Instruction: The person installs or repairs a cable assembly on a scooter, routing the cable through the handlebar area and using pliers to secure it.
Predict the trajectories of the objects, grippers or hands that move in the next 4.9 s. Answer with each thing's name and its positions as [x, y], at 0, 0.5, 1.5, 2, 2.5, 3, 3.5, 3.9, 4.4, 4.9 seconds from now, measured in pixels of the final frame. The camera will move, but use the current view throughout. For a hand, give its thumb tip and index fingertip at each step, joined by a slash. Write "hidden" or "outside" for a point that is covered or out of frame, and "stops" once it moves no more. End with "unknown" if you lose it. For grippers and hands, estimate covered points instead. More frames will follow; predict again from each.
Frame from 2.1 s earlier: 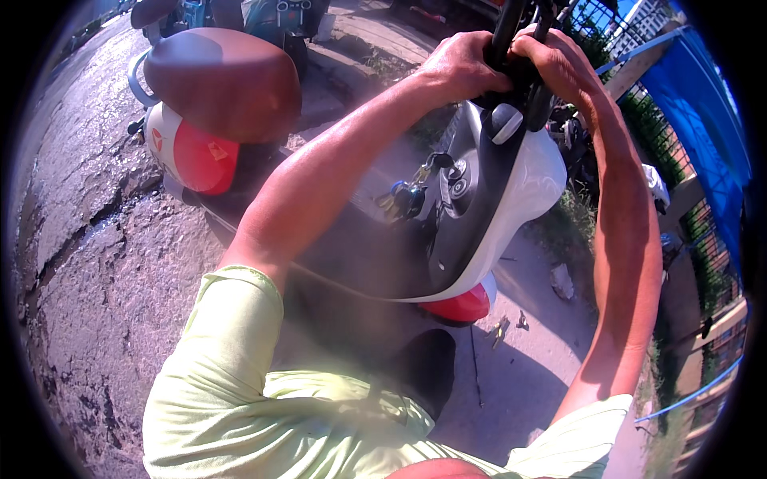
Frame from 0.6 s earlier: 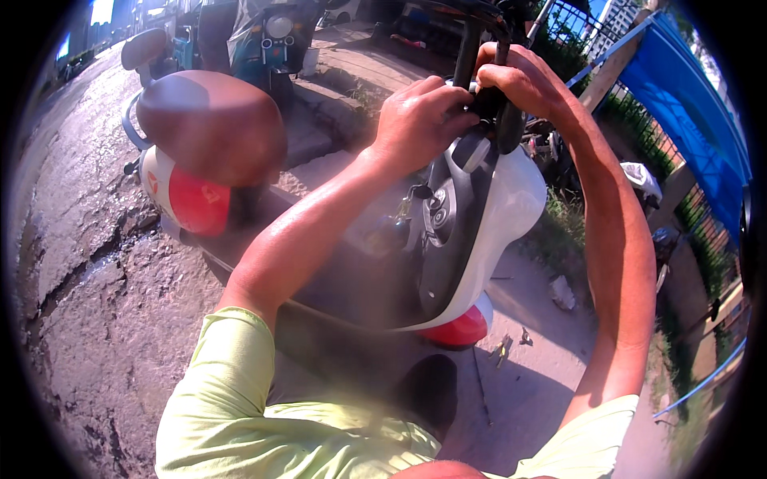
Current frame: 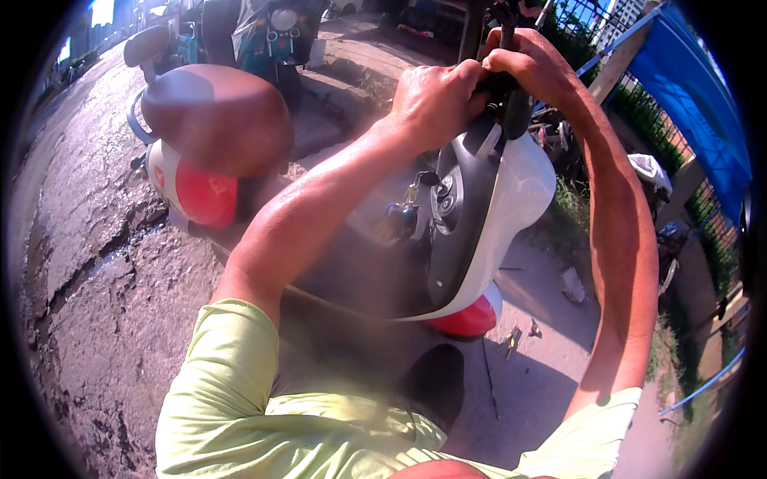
black electrical tape: hidden [467, 106] [468, 96] [451, 102] hidden hidden hidden hidden [501, 103] [505, 79]
black sleeved cable bundle: [508, 57] [507, 54] [505, 67] [491, 64] [502, 58] [510, 61] [503, 61] [510, 63] [504, 63] [509, 55]
left hand: [482, 103]/[470, 81] [469, 117]/[458, 112] [452, 103]/[459, 99] [445, 114]/[460, 100] [486, 100]/[493, 103] [486, 89]/[476, 83] [488, 93]/[481, 73] [487, 91]/[482, 75] [491, 93]/[487, 81] [492, 93]/[487, 79]
right hand: [490, 61]/[492, 62] [489, 61]/[486, 62] [491, 79]/[490, 70] [484, 76]/[482, 67] [490, 79]/[491, 69] [510, 87]/[504, 67] [498, 80]/[490, 59] [499, 92]/[518, 83] [510, 110]/[504, 94] [510, 97]/[507, 81]

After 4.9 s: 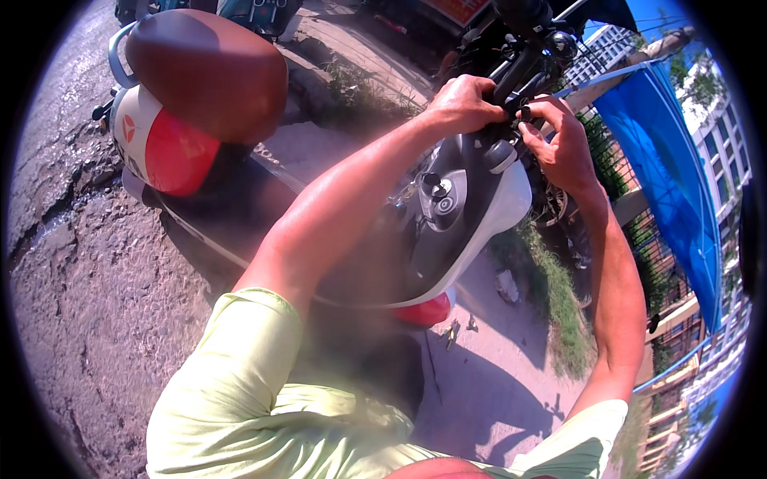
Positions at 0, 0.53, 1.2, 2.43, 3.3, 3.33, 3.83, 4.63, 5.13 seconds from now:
black electrical tape: [525, 114] [540, 95] hidden [515, 95] [436, 117] [449, 120] [504, 112] [442, 106] [482, 122]
black sleeved cable bundle: [527, 91] [529, 95] [526, 92] [531, 90] [504, 96] [515, 98] [528, 98] [528, 99] [535, 95]
left hand: [504, 118]/[499, 104] [504, 118]/[501, 103] [500, 117]/[497, 105] [510, 106]/[515, 81] [447, 120]/[437, 120] [447, 119]/[438, 118] [497, 124]/[503, 105] [473, 116]/[468, 129] [488, 135]/[477, 119]
right hand: [525, 129]/[526, 115] [528, 93]/[524, 88] [508, 96]/[505, 94] [515, 100]/[513, 89] [512, 109]/[509, 93] [510, 110]/[506, 93] [514, 112]/[511, 106] [509, 102]/[509, 100] [518, 96]/[511, 98]

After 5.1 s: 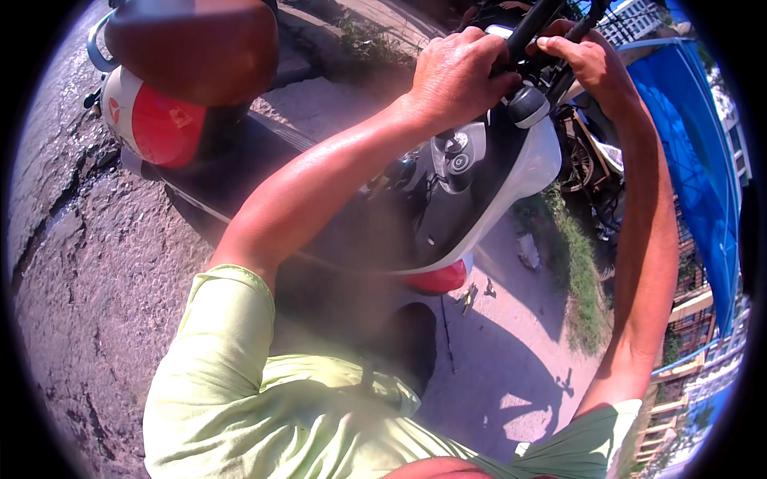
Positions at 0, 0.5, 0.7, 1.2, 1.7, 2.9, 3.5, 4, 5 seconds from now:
black electrical tape: [503, 67] [455, 75] [456, 89] [457, 99] [490, 78] [477, 102] [488, 103] [493, 102] [509, 56]
left hand: [510, 82]/[497, 63] [452, 77]/[454, 71] [452, 85]/[453, 99] [470, 86]/[478, 85] [486, 85]/[498, 72] [501, 82]/[490, 95] [505, 83]/[495, 98] [516, 87]/[515, 103] [516, 72]/[511, 49]
right hand: [547, 39]/[537, 43] [543, 43]/[538, 44] [533, 45]/[545, 51] [554, 52]/[532, 45] [553, 51]/[536, 45] [535, 45]/[542, 51] [541, 56]/[541, 47] [543, 59]/[546, 46] [550, 62]/[556, 56]

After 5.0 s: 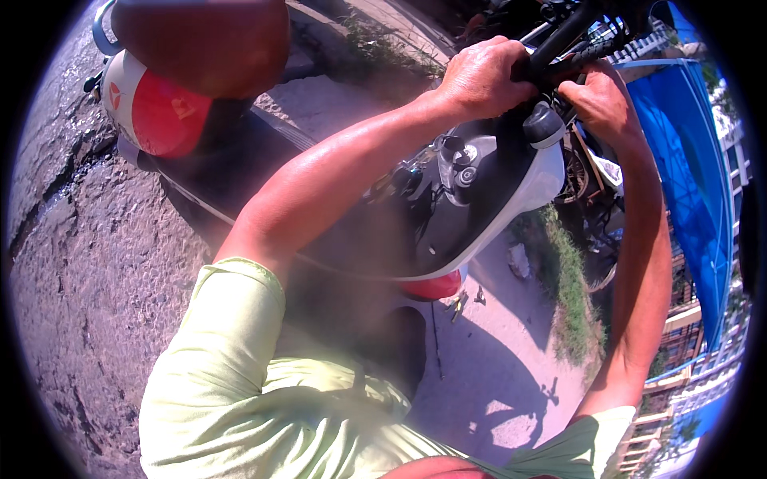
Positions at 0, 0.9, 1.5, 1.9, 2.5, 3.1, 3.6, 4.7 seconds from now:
black electrical tape: [523, 72] [511, 93] [503, 107] [540, 93] hidden hidden [509, 89] hidden
left hand: [528, 89]/[525, 66] [547, 89]/[525, 69] [509, 119]/[510, 101] [532, 80]/[534, 81] [562, 94]/[558, 91] [529, 99]/[515, 92] [501, 86]/[504, 78] [574, 73]/[564, 54]
right hand: [564, 82]/[568, 76] [567, 83]/[564, 70] [580, 89]/[581, 80] [558, 89]/[575, 84] [555, 101]/[565, 70] [559, 88]/[552, 65] [553, 84]/[548, 58] [557, 89]/[556, 67]

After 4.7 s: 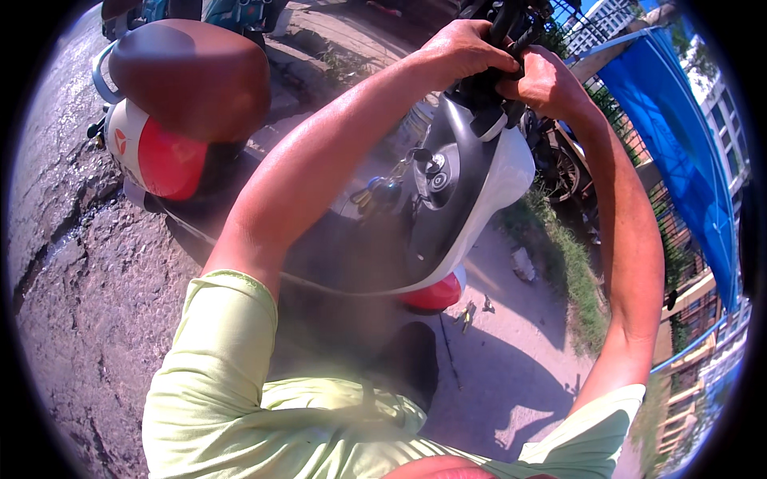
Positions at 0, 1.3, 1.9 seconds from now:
left hand: [515, 67]/[506, 53] [484, 47]/[486, 51] [483, 31]/[497, 48]
right hand: [505, 86]/[502, 67] [490, 34]/[488, 23] [490, 27]/[488, 15]

